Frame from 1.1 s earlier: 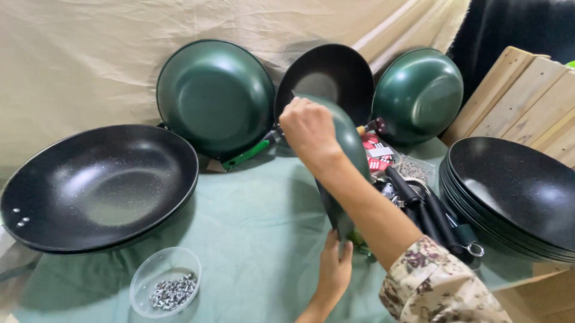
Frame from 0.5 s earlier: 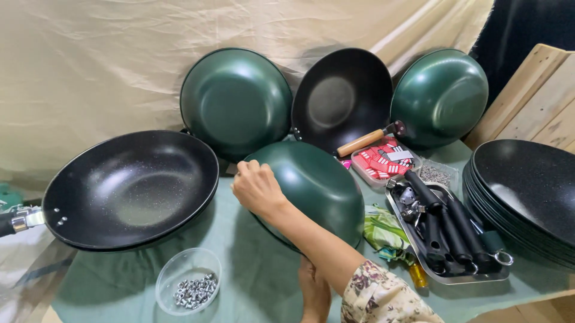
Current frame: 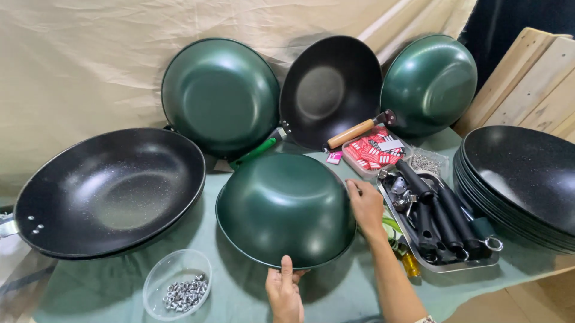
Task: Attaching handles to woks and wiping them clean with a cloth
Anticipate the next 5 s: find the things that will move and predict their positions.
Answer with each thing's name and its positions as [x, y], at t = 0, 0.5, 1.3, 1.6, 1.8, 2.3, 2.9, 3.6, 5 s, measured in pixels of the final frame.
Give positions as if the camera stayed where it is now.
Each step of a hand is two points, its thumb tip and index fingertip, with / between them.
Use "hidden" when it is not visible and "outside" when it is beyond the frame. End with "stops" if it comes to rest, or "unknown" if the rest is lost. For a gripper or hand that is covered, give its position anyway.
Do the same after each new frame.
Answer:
green wok without handle: [285, 208] [282, 207] [292, 198] stops
green patterned cloth: [392, 233] [392, 233] [392, 233] [392, 233] [392, 233] [392, 233] [364, 240] [342, 245] [337, 259]
left hand: [284, 260]/[284, 248] [245, 247]/[250, 246] [285, 249]/[290, 252] [291, 248]/[297, 251] [287, 249]/[291, 252] [280, 246]/[284, 251] stops
right hand: [351, 183]/[346, 181] [362, 214]/[354, 212] [347, 228]/[343, 232] [345, 232]/[340, 238] [338, 234]/[333, 239] [389, 246]/[377, 219] [391, 249]/[403, 254] [353, 258]/[352, 264] [346, 294]/[331, 273]

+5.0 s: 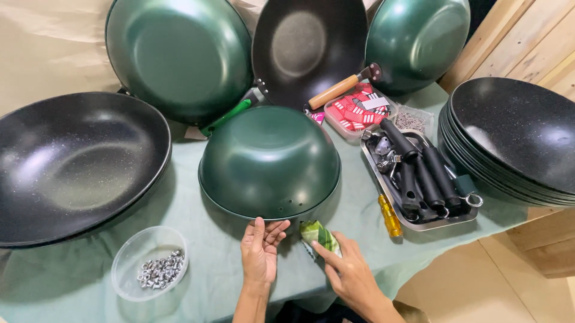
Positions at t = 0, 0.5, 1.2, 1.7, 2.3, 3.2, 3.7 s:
green patterned cloth: [319, 240] [298, 234] [318, 235] [339, 259] [304, 237] [301, 242] [297, 237]
left hand: [259, 220]/[266, 224] [262, 222]/[267, 225] [261, 220]/[269, 225] [265, 216]/[272, 223] [266, 225]/[274, 232] [264, 228]/[273, 233] [267, 234]/[275, 238]
right hand: [330, 261]/[314, 243] [297, 237]/[302, 234] [329, 245]/[333, 244] [357, 270]/[359, 256] [302, 239]/[305, 238] [296, 240]/[295, 237] [295, 245]/[291, 238]

